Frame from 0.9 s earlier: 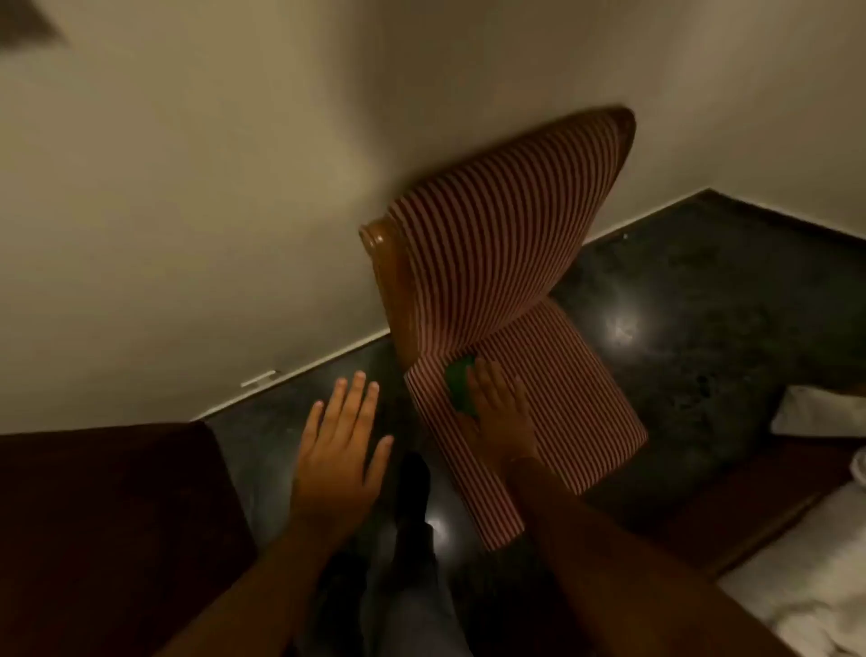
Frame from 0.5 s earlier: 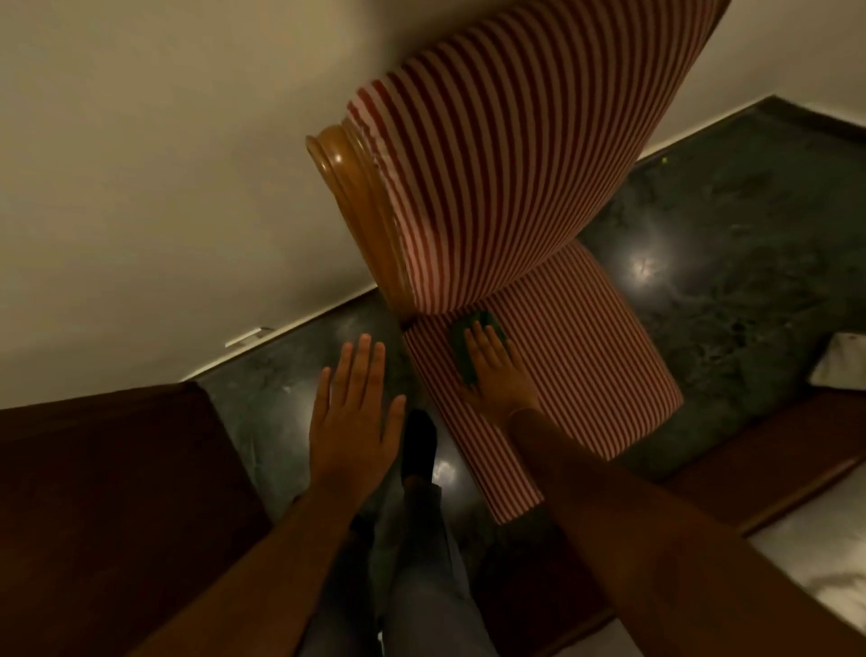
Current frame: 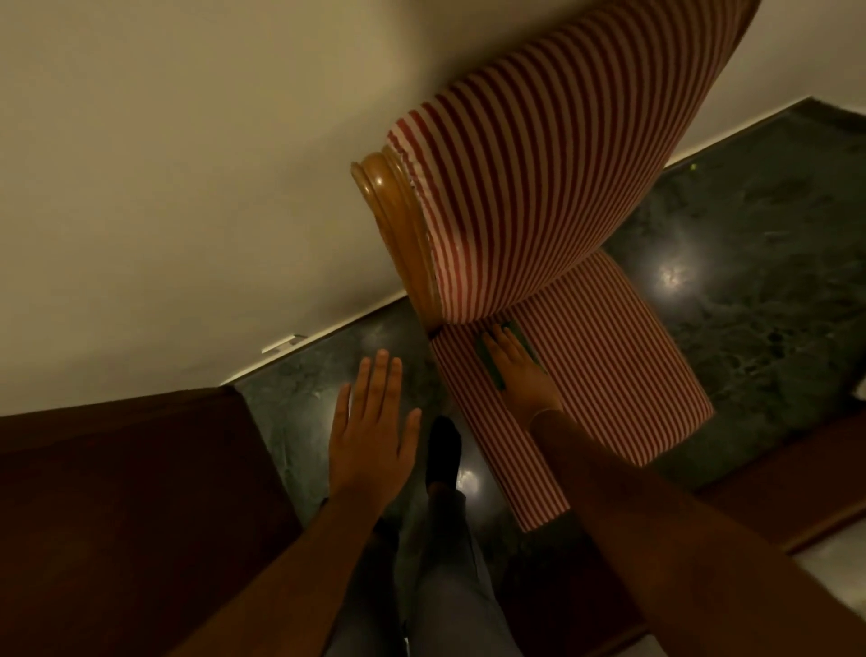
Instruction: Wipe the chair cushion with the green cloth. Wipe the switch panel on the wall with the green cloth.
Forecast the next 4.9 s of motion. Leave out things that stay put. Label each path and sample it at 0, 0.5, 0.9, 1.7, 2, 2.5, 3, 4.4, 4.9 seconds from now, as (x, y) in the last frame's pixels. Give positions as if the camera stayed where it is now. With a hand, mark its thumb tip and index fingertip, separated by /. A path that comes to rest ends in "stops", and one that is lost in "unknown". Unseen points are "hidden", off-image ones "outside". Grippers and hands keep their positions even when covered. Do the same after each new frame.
green cloth: (505, 351) (487, 356) (382, 330) hidden hidden hidden hidden hidden hidden
left hand: (409, 406)/(385, 356) (317, 430)/(274, 357) outside unknown
right hand: (508, 378)/(489, 329) (495, 395)/(466, 322) (416, 411)/(316, 266) unknown

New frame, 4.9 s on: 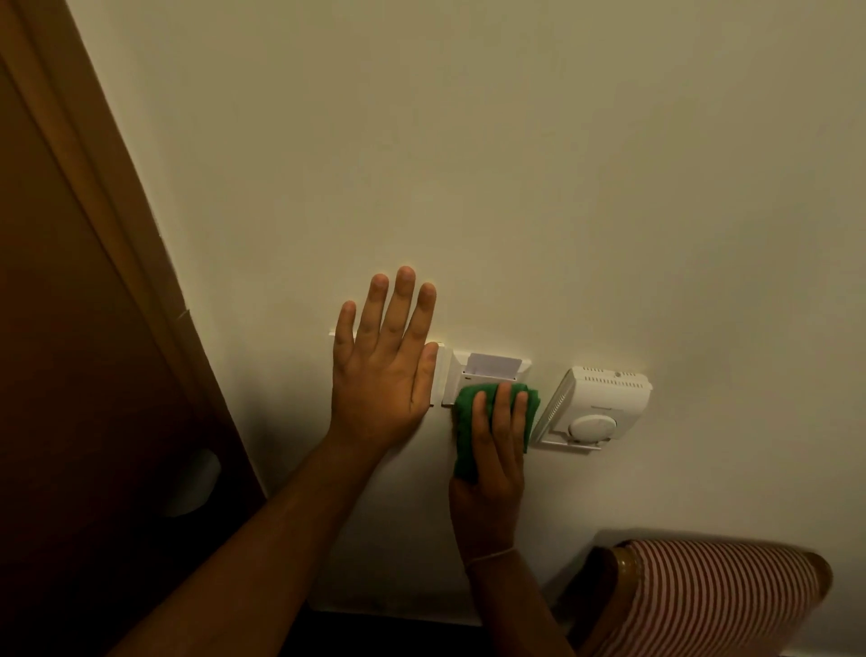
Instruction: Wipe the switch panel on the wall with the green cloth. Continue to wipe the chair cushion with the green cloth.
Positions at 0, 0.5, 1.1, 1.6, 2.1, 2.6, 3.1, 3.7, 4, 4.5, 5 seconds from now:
green cloth: (492, 424) (481, 421) (510, 430) (506, 425) (470, 410) (462, 419) (522, 427) (797, 423) (781, 627) outside outside
left hand: (426, 342)/(412, 280) (426, 343)/(412, 282) (424, 342)/(411, 281) (422, 342)/(411, 281) (421, 342)/(410, 281) (422, 341)/(409, 281) (419, 344)/(408, 279) (596, 442)/(572, 355) outside/(651, 582) outside/(591, 656) outside
right hand: (466, 435)/(491, 396) (453, 430)/(480, 391) (496, 451)/(518, 407) (487, 442)/(516, 400) (450, 418)/(480, 384) (439, 425)/(463, 389) (505, 447)/(528, 396) (781, 439)/(790, 385) (748, 645)/(764, 592) outside outside

